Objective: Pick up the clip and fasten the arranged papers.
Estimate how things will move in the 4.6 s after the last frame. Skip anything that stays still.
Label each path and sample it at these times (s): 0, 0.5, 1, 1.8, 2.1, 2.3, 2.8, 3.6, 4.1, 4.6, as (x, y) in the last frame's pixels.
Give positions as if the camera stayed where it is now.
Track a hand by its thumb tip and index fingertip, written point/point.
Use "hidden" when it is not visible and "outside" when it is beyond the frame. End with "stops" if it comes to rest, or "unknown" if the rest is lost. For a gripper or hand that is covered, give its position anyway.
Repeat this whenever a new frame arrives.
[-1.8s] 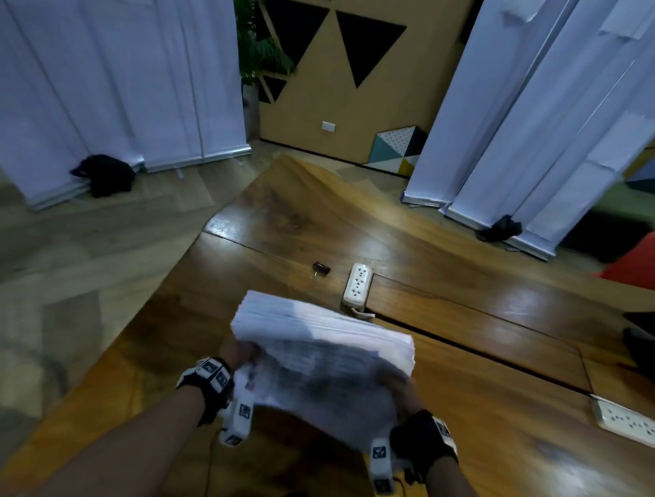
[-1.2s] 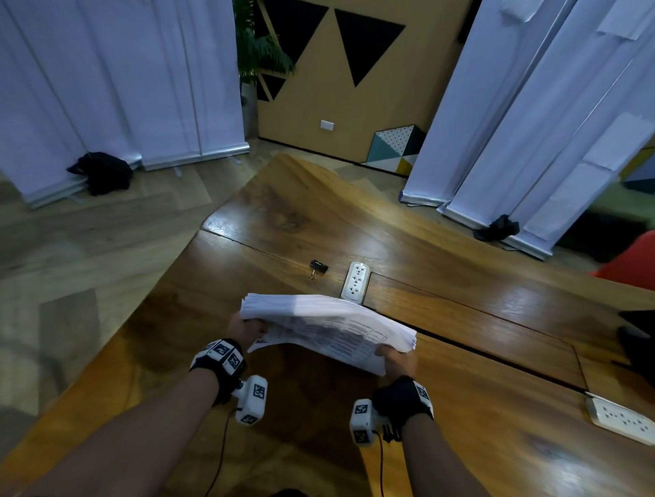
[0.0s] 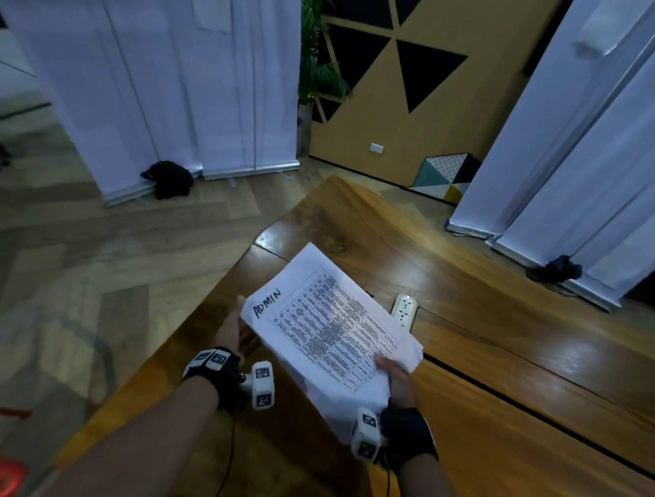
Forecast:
stack of printed papers marked ADMIN: (330, 333) (272, 321) (261, 352) (326, 391) (360, 415) (371, 419) (381, 368) (390, 346) stops
black binder clip: (363, 294) (363, 294) (353, 302) (431, 323) (440, 354) (448, 359) (470, 414) (461, 408) (455, 404) (462, 360)
left hand: (247, 294)/(263, 310) (242, 287)/(234, 289) (259, 306)/(251, 305) (346, 353)/(345, 340) (381, 382)/(381, 361) (394, 385)/(387, 364) (379, 340)/(369, 322) (373, 329)/(370, 314) (372, 318)/(370, 311) (368, 318)/(368, 307)
right hand: (370, 360)/(366, 351) (335, 305)/(342, 314) (351, 300)/(357, 299) (437, 296)/(432, 309) (455, 315)/(449, 331) (465, 327)/(450, 340) (475, 361)/(464, 357) (421, 362)/(427, 356) (471, 372)/(450, 379) (477, 366)/(484, 345)

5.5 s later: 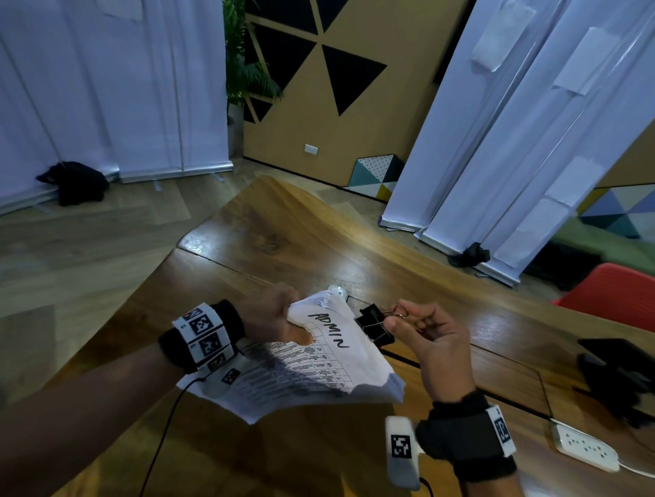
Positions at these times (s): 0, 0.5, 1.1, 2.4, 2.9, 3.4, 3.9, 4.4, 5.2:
stack of printed papers marked ADMIN: (305, 364) (303, 373) (312, 377) (334, 368) (326, 377) (328, 376) (328, 372) (321, 377) (263, 394)
black binder clip: (374, 324) (359, 334) (352, 307) (310, 279) (302, 290) (298, 297) (289, 298) (306, 290) (269, 319)
left hand: (314, 339)/(313, 333) (316, 345)/(311, 334) (323, 340)/(326, 330) (307, 263)/(316, 270) (313, 312)/(313, 308) (312, 312)/(316, 269) (308, 322)/(287, 315) (297, 281)/(290, 295) (235, 356)/(228, 341)
right hand: (390, 329)/(398, 311) (372, 332)/(380, 314) (364, 329)/(394, 275) (363, 362)/(389, 383) (357, 371)/(372, 386) (359, 368)/(368, 385) (358, 358)/(359, 363) (349, 371)/(351, 378) (307, 417)/(310, 400)

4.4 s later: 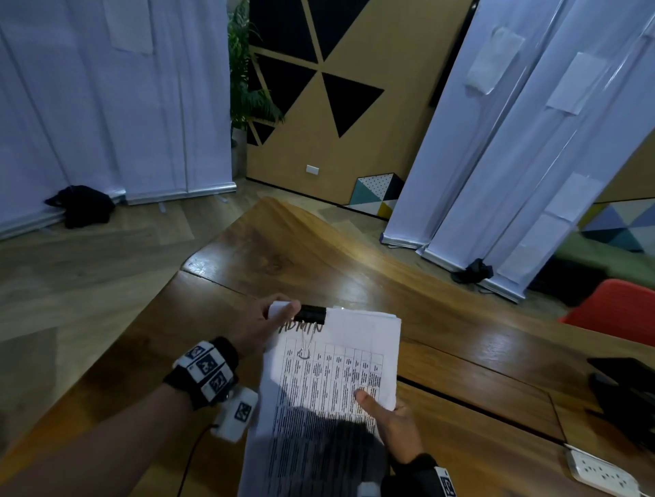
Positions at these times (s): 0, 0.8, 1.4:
stack of printed papers marked ADMIN: (325, 405) (266, 422) (263, 412)
black binder clip: (309, 315) (273, 343) (269, 337)
left hand: (301, 307)/(293, 320) (237, 382)/(230, 365) (231, 405)/(219, 382)
right hand: (354, 398)/(355, 405) (311, 446)/(314, 427) (289, 452)/(291, 430)

